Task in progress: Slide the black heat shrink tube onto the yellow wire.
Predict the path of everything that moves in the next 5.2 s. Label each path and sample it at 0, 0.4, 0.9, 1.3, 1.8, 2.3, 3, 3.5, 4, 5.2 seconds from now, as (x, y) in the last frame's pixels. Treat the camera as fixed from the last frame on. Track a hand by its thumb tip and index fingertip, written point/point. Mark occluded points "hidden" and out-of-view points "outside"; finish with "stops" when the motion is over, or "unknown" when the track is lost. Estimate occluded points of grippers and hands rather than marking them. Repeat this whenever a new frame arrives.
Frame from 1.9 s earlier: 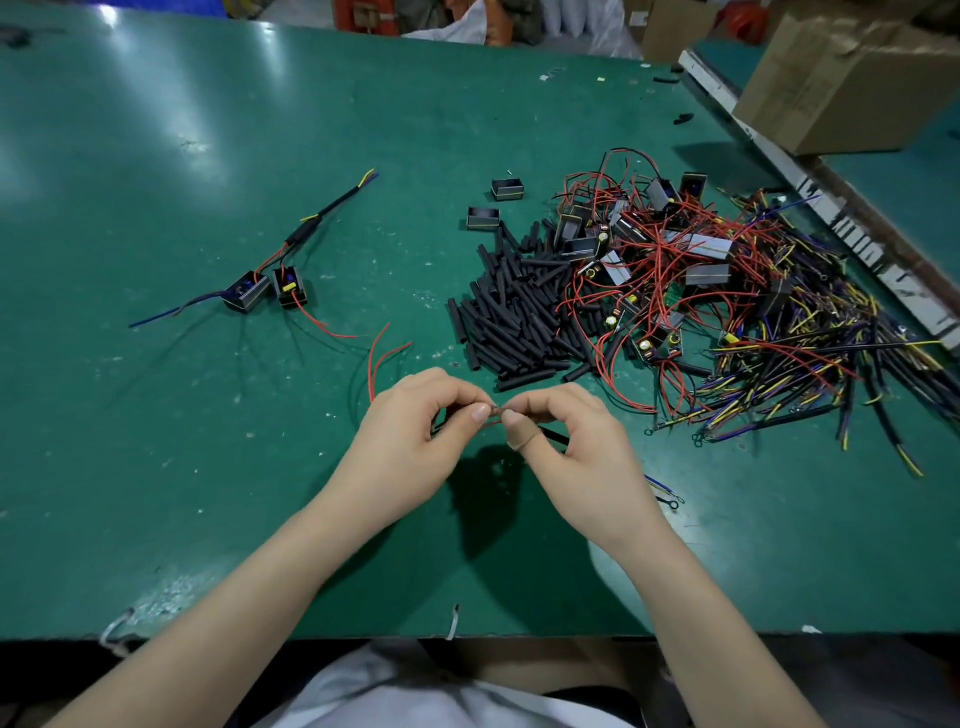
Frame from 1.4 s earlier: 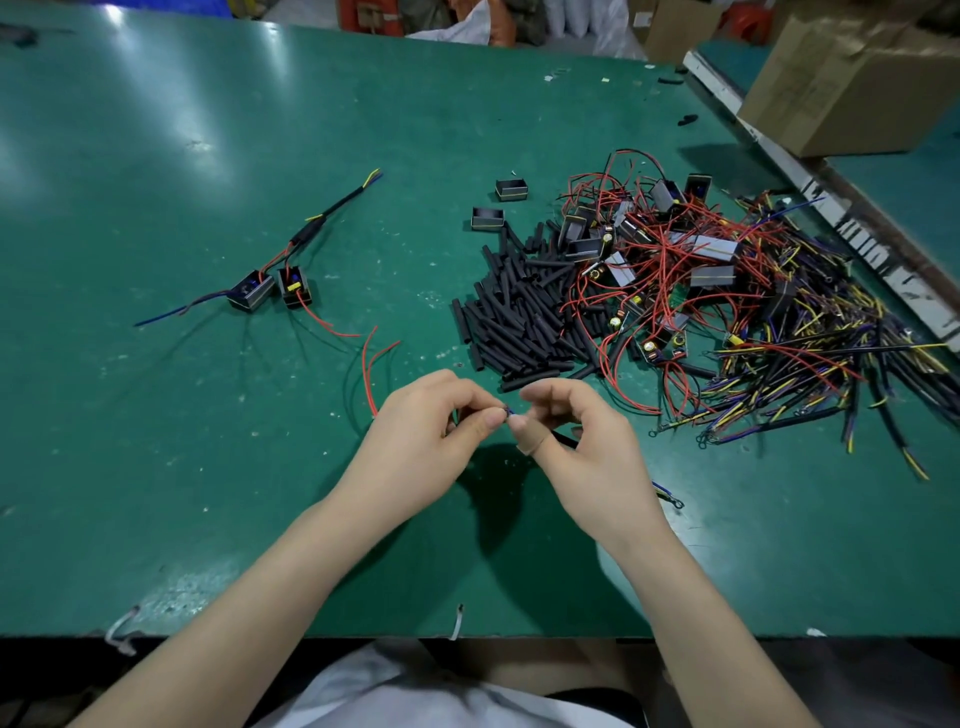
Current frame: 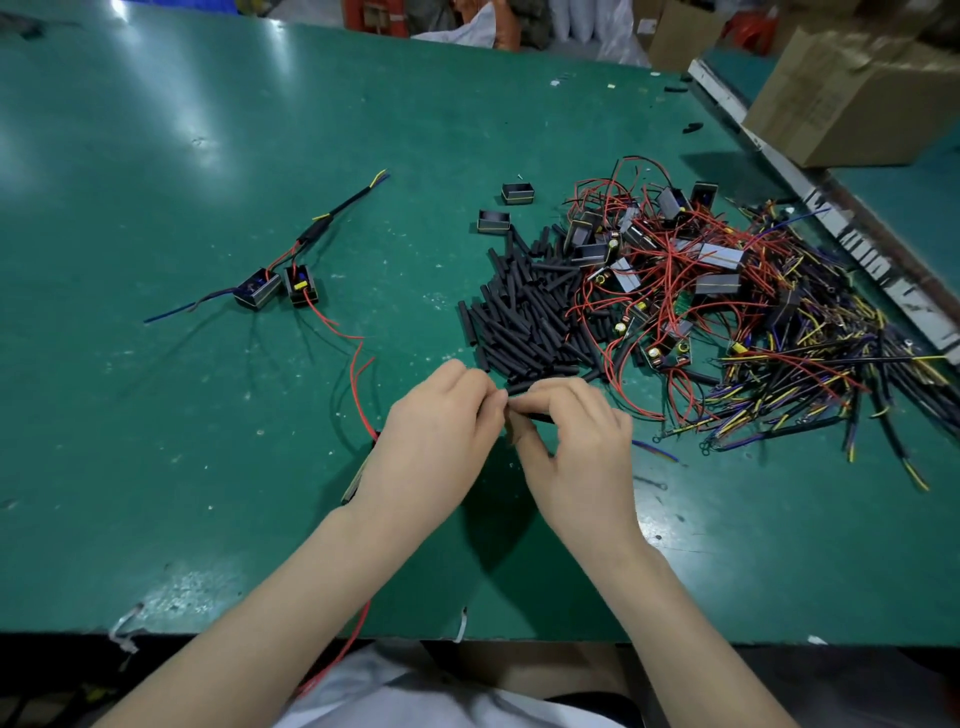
pair of small black modules with red and black wires: (357, 480) (370, 486) (374, 495) (369, 498) (376, 505) (380, 504) (384, 501) (382, 508) (378, 476) (409, 470)
black cable with yellow and blue wires: (570, 426) (581, 416) (579, 413) (573, 429) (574, 431) (571, 433) (572, 419) (574, 408) (597, 377) (607, 374)
left hand: (495, 392)/(482, 408) (506, 401)/(493, 410) (498, 389)/(487, 399) (488, 378)/(496, 399) (495, 381)/(494, 407) (498, 390)/(499, 407) (501, 380)/(503, 394) (499, 384)/(501, 398) (488, 385)/(481, 399) (490, 392)/(496, 406)
right hand: (516, 410)/(513, 411) (511, 412)/(502, 406) (500, 404)/(492, 396) (519, 407)/(504, 383) (516, 409)/(511, 386) (513, 403)/(499, 389) (508, 387)/(502, 389) (504, 388)/(503, 400) (489, 379)/(499, 385) (504, 364)/(496, 356)

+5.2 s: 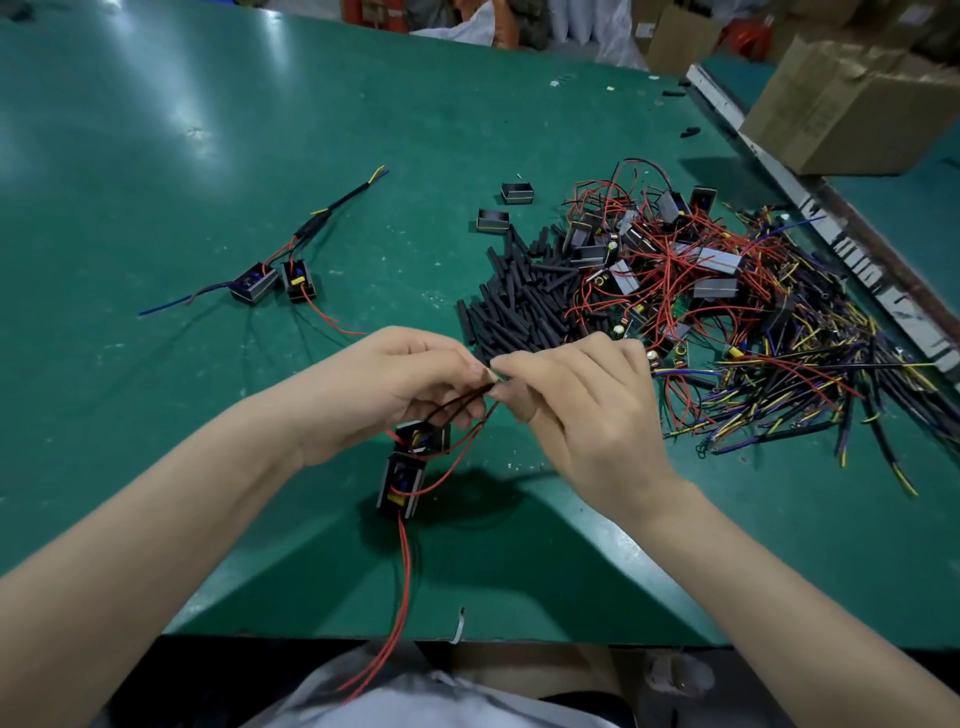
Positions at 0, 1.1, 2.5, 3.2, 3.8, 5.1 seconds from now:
pair of small black modules with red and black wires: (408, 468) (402, 482) (409, 493) (383, 476) (387, 466) (422, 432)
black cable with yellow and blue wires: (607, 375) (600, 393) (569, 412) (565, 414) (568, 413) (598, 391)
left hand: (490, 391)/(496, 405) (488, 373)/(490, 398) (494, 386)/(494, 391) (490, 374)/(502, 379) (484, 376)/(501, 374) (411, 367)/(433, 363)
right hand: (504, 363)/(497, 355) (506, 364)/(517, 379) (499, 381)/(503, 380) (494, 376)/(490, 391) (505, 387)/(509, 357) (545, 368)/(535, 350)

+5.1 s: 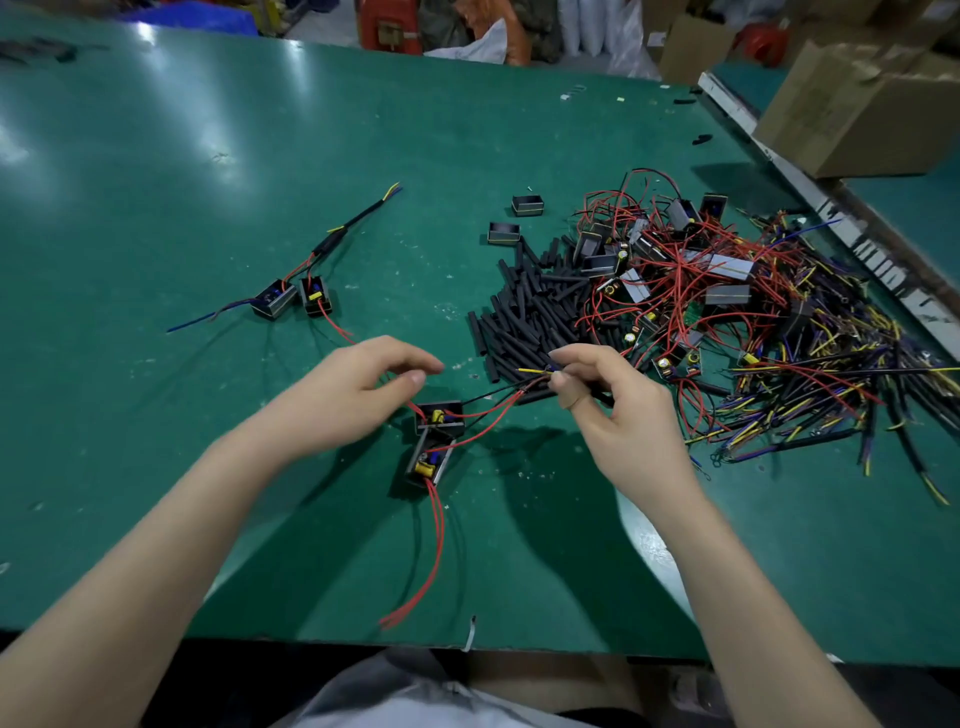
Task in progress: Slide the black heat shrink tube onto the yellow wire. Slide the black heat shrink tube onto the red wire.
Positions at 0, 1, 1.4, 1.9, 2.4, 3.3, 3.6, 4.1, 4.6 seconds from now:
pair of small black modules with red and black wires: (435, 441) (417, 472) (423, 469) (408, 460) (367, 431) (410, 458) (422, 465) (428, 464) (434, 464)
black cable with yellow and blue wires: (607, 399) (616, 394) (610, 394) (611, 414) (644, 398) (599, 447) stops
black heat shrink tube: hidden hidden hidden hidden hidden (553, 335) (541, 332) (536, 342) (542, 354)
left hand: (424, 377)/(445, 373) (489, 359)/(473, 379) (523, 384)/(507, 401) (505, 361)/(490, 376) (471, 335)/(461, 348) (473, 364)/(488, 365) (487, 368)/(500, 372) (484, 363)/(497, 361) (492, 357)/(502, 355)
right hand: (555, 377)/(545, 359) (569, 381)/(557, 363) (559, 373)/(551, 341) (544, 383)/(539, 379) (581, 372)/(576, 370) (547, 339)/(547, 324) (562, 325)/(584, 310) (563, 337)/(579, 340) (563, 348)/(575, 357)

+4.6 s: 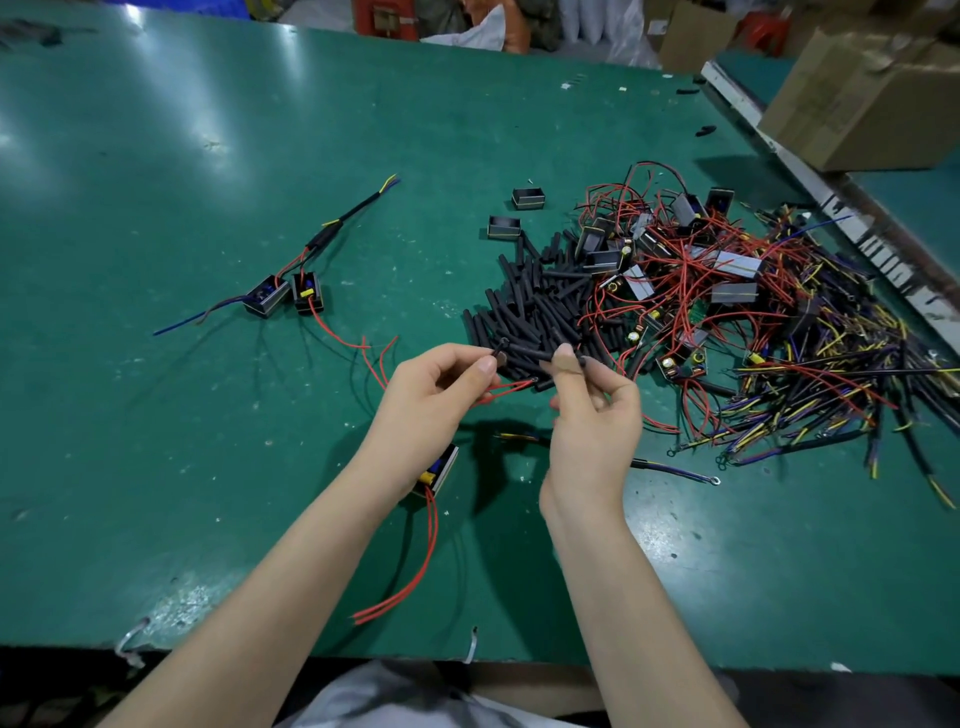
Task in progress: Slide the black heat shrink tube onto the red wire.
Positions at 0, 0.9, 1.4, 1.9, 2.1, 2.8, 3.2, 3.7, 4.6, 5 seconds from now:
pair of small black modules with red and black wires: (432, 470) (433, 474) (437, 471) (441, 472) (440, 472) (473, 461) (495, 457) (491, 469) (479, 449) (492, 451)
black heat shrink tube: (543, 356) (541, 340) (523, 330) (491, 371) (488, 375) (504, 342) (499, 334) (491, 365) (528, 364) (509, 379)
left hand: (491, 359)/(502, 358) (509, 378)/(517, 388) (496, 364)/(509, 371) (448, 343)/(461, 319) (446, 338)/(467, 322) (482, 383)/(489, 391) (499, 389)/(499, 392) (507, 419)/(500, 432) (509, 408)/(504, 393) (519, 396)/(511, 416)
right hand: (564, 350)/(577, 359) (557, 319)/(573, 303) (522, 328)/(548, 299) (491, 363)/(531, 319) (483, 368)/(521, 331) (501, 327)/(509, 312) (492, 322)/(500, 279) (484, 353)/(484, 310) (553, 329)/(596, 294) (511, 356)/(549, 297)

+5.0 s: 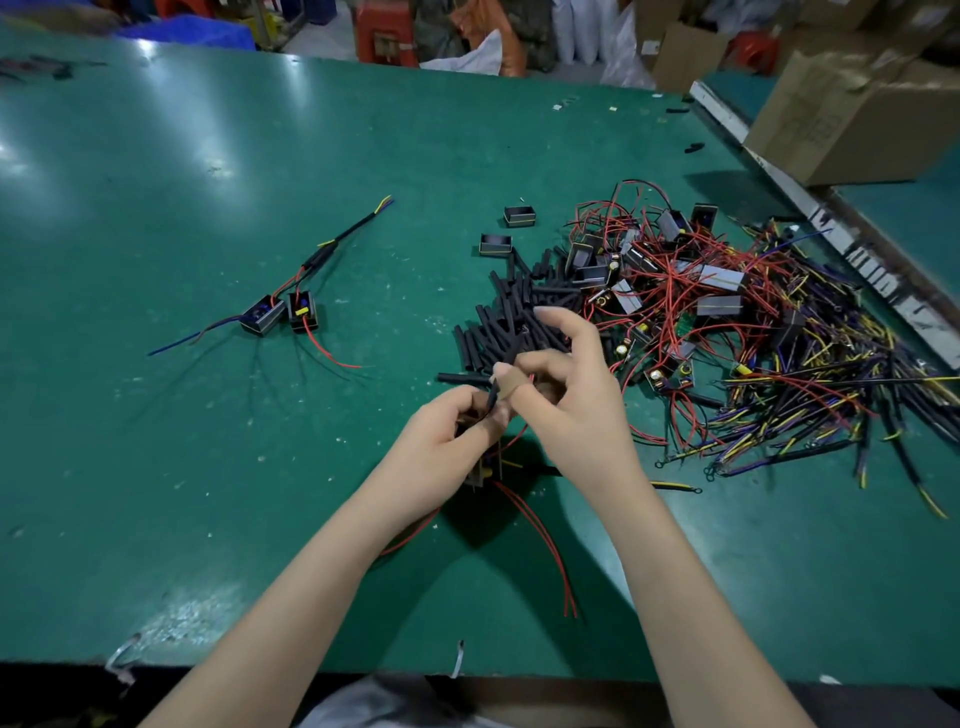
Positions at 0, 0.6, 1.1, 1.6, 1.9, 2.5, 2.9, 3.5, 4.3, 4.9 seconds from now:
pair of small black modules with red and black wires: (480, 461) (493, 460) (483, 452) (475, 470) (482, 463) (456, 452) (452, 453) (453, 453) (457, 458) (458, 460)
black heat shrink tube: (495, 390) (497, 400) (505, 376) (468, 387) (471, 388) (439, 374) stops
black heat shrink tube: hidden hidden hidden hidden hidden hidden hidden (534, 315) (518, 327) (496, 347)
left hand: (507, 407)/(499, 426) (501, 413)/(495, 402) (498, 403)/(484, 424) (499, 393)/(498, 375) (502, 390)/(506, 401) (483, 373)/(481, 369) (482, 389)/(482, 374) (473, 380)/(476, 364) (476, 383)/(481, 378) (472, 385)/(472, 380)
right hand: (496, 368)/(532, 310) (494, 388)/(532, 339) (512, 330)/(504, 333) (462, 356)/(461, 360) (483, 339)/(484, 332) (519, 311)/(524, 306) (467, 367)/(454, 351) (531, 304)/(544, 273) (518, 320)/(535, 292) (486, 351)/(512, 316)

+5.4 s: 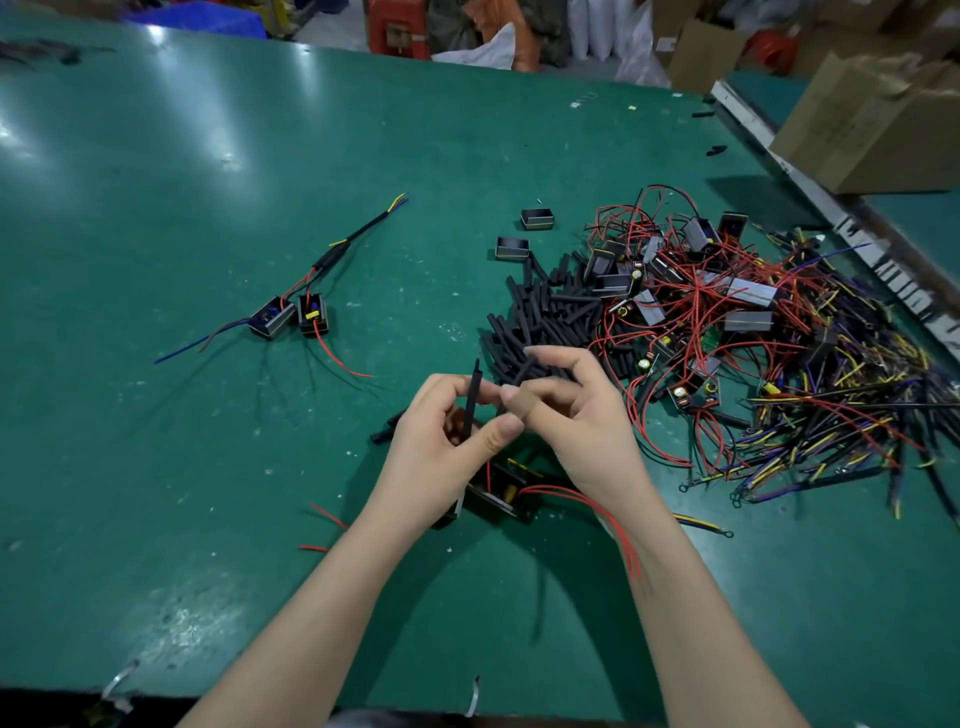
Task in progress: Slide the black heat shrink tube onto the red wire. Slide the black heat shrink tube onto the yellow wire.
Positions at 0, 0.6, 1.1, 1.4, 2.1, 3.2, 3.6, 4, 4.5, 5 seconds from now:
pair of small black modules with red and black wires: (483, 491) (489, 493) (487, 511) (476, 524) (400, 496) (505, 505) (497, 518) stops
black cable with yellow and blue wires: (618, 501) (618, 501) (618, 501) (618, 501) (618, 501) (644, 469) (661, 490) (666, 510) (661, 502) (661, 502)
black heat shrink tube: (471, 402) (471, 402) (492, 410) (491, 419) (397, 380) (522, 404) (512, 420) (525, 434) (518, 432) (516, 430)
black heat shrink tube: (513, 384) (509, 415) (526, 424) (519, 420) (416, 413) hidden hidden hidden hidden hidden
left hand: (518, 412)/(507, 393) (509, 405)/(501, 415) (519, 425)/(519, 441) (523, 414)/(523, 434) (431, 367)/(450, 393) (551, 403)/(568, 413) (543, 419)/(563, 427) (553, 435)/(566, 460) (546, 432)/(564, 449) (547, 428)/(564, 439)
right hand: (501, 390)/(525, 350) (497, 437)/(495, 403) (547, 383)/(527, 374) (530, 385)/(513, 388) (570, 405)/(567, 389) (589, 419)/(586, 416) (594, 418)/(593, 412) (575, 417)/(576, 428) (747, 393)/(741, 387) (826, 467)/(873, 456)

